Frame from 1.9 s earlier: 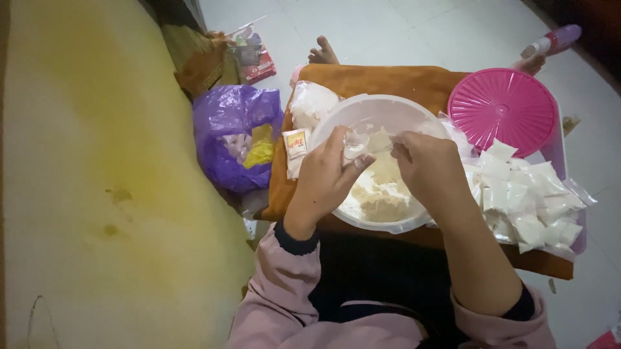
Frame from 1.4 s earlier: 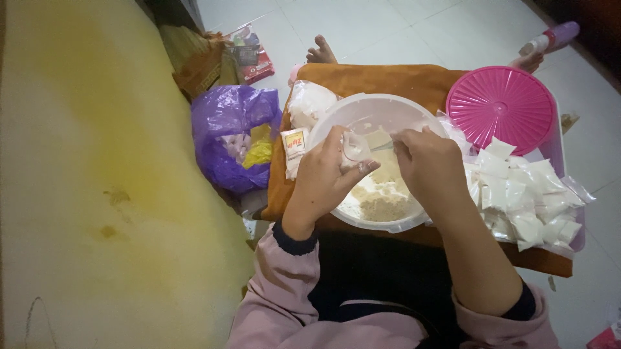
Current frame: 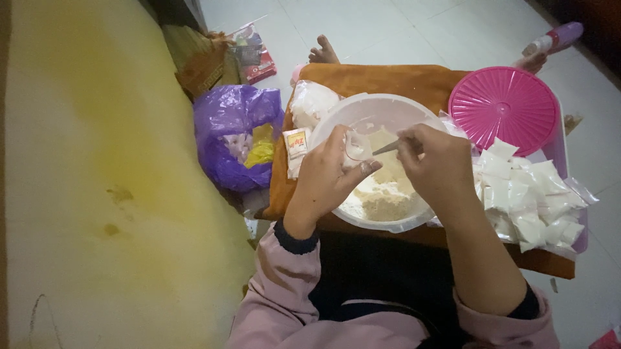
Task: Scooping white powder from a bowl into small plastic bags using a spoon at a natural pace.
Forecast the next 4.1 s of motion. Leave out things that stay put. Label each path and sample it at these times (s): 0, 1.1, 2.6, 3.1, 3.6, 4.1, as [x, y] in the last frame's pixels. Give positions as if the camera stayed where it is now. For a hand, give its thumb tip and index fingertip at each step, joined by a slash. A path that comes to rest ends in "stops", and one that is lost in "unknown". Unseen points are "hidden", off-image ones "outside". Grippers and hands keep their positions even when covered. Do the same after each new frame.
metal spoon: [390, 146] [454, 132] [402, 166] hidden hidden hidden
small clear zip bag: [357, 148] [364, 156] [356, 149] [361, 151] [377, 163] [374, 162]
left hand: [379, 162]/[353, 142] [380, 170]/[354, 141] [377, 161]/[354, 145] [378, 166]/[352, 142] [371, 156]/[362, 153] [370, 152]/[361, 152]
right hand: [403, 141]/[403, 139] [540, 114]/[550, 111] [426, 163]/[411, 161] [360, 169]/[368, 154] [390, 155]/[387, 154] [386, 151]/[385, 152]

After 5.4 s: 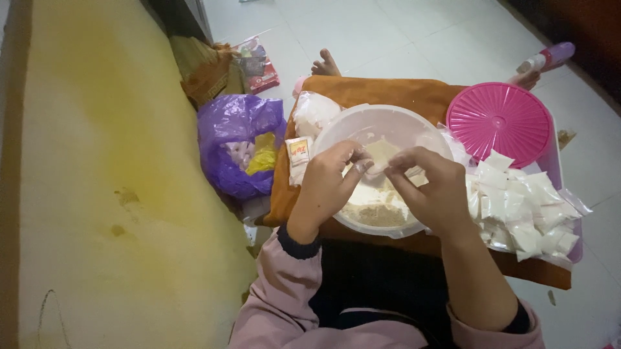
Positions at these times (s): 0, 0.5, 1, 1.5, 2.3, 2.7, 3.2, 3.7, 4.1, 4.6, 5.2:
small clear zip bag: [376, 170] [377, 172] [372, 175] [371, 176] [379, 173] [383, 173] [378, 172] [387, 181] [382, 180] [381, 176] [382, 173]
left hand: [372, 161]/[366, 160] [369, 160]/[354, 162] [369, 161]/[351, 163] [372, 179]/[362, 158] [367, 172]/[352, 166] [364, 168]/[349, 166] [362, 167]/[347, 167] [373, 180]/[359, 173] [367, 174]/[356, 172] [363, 167]/[346, 173] [381, 186]/[361, 148]
right hand: [388, 168]/[391, 165] [393, 160]/[395, 154] [385, 173]/[381, 152] [385, 177]/[384, 155] [392, 166]/[400, 159] [400, 162]/[413, 161] [395, 166]/[404, 162] [383, 176]/[388, 169] [389, 175]/[395, 165] [398, 169]/[415, 160] [400, 167]/[417, 157]

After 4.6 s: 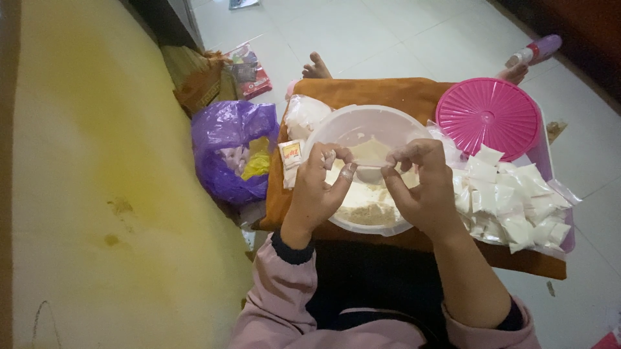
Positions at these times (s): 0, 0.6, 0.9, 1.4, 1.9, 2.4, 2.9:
small clear zip bag: [370, 173] [371, 170] [375, 169] [516, 175] [513, 190] hidden hidden
left hand: [352, 165]/[334, 171] [370, 183]/[349, 146] [365, 180]/[348, 151] [347, 172]/[333, 159] [345, 174]/[333, 166] [351, 166]/[335, 172] [342, 175]/[331, 171]
right hand: [387, 165]/[402, 155] [389, 163]/[404, 152] [393, 159]/[401, 154] [543, 174]/[558, 160] [536, 178]/[539, 171] [437, 147]/[419, 151] [439, 127]/[431, 127]

